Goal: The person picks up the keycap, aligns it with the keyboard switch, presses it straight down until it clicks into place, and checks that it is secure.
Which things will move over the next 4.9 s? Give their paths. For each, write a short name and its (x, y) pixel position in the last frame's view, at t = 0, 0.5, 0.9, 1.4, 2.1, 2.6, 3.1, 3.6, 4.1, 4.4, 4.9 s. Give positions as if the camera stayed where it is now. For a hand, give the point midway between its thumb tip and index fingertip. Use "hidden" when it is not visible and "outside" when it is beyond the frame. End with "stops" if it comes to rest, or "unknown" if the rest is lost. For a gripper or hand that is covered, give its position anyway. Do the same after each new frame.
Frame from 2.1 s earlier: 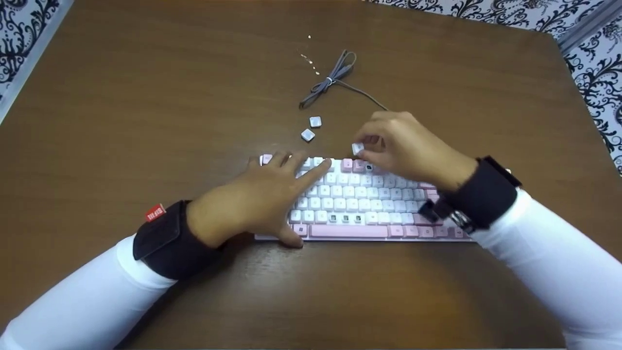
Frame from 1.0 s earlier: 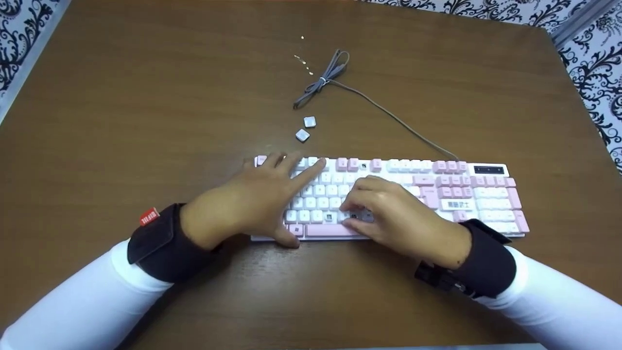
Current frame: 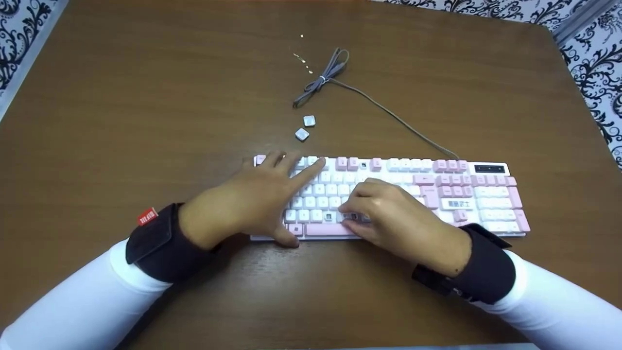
white keycap: (309, 121) (309, 121) (309, 121) (309, 121) (309, 121) (309, 121) (309, 121) (309, 121) (311, 120) (317, 121) (328, 123)
right hand: (343, 219) (344, 220) (343, 221) (343, 223) (344, 224) (344, 213) (331, 135) (303, 124) (311, 127) (322, 127) (330, 126)

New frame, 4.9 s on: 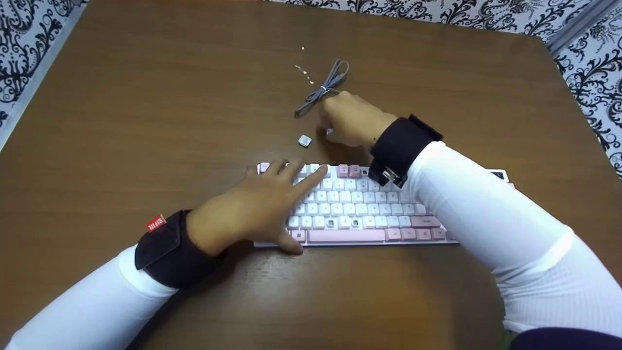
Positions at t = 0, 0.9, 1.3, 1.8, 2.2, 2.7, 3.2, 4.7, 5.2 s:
white keycap: (328, 131) (342, 137) (341, 137) (342, 137) (346, 138) (349, 141) (365, 184) (354, 221) (354, 222)
right hand: (331, 135) (348, 138) (339, 142) (342, 144) (345, 141) (352, 147) (363, 187) (359, 227) (360, 229)

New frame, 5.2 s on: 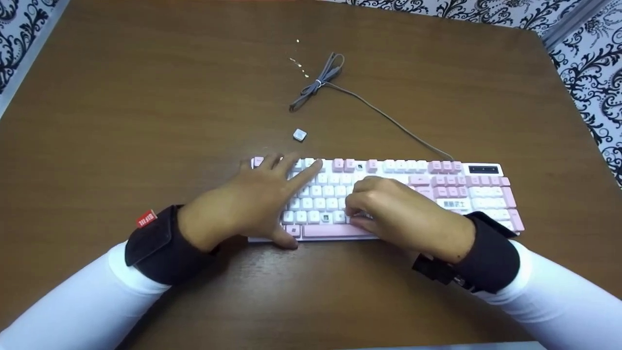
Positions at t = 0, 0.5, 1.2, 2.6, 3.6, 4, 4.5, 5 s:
right hand: (356, 224) (354, 224) (354, 225) (356, 216) (355, 214) (327, 154) (299, 140) (313, 136)

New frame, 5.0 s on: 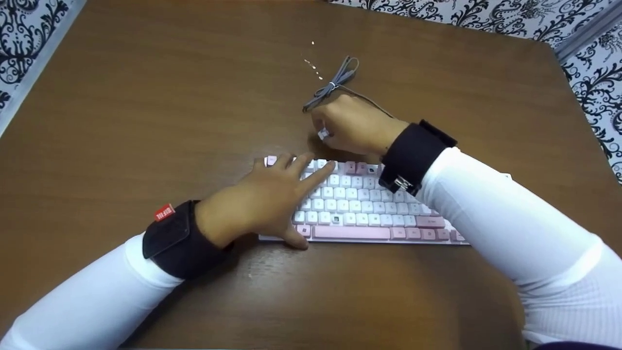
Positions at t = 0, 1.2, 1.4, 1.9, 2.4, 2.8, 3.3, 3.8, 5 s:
white keycap: (324, 133) (354, 196) (355, 198) (359, 201) (359, 203) (349, 209) (338, 217) stops
right hand: (326, 138) (357, 201) (359, 202) (361, 205) (359, 207) (349, 213) (339, 221) stops

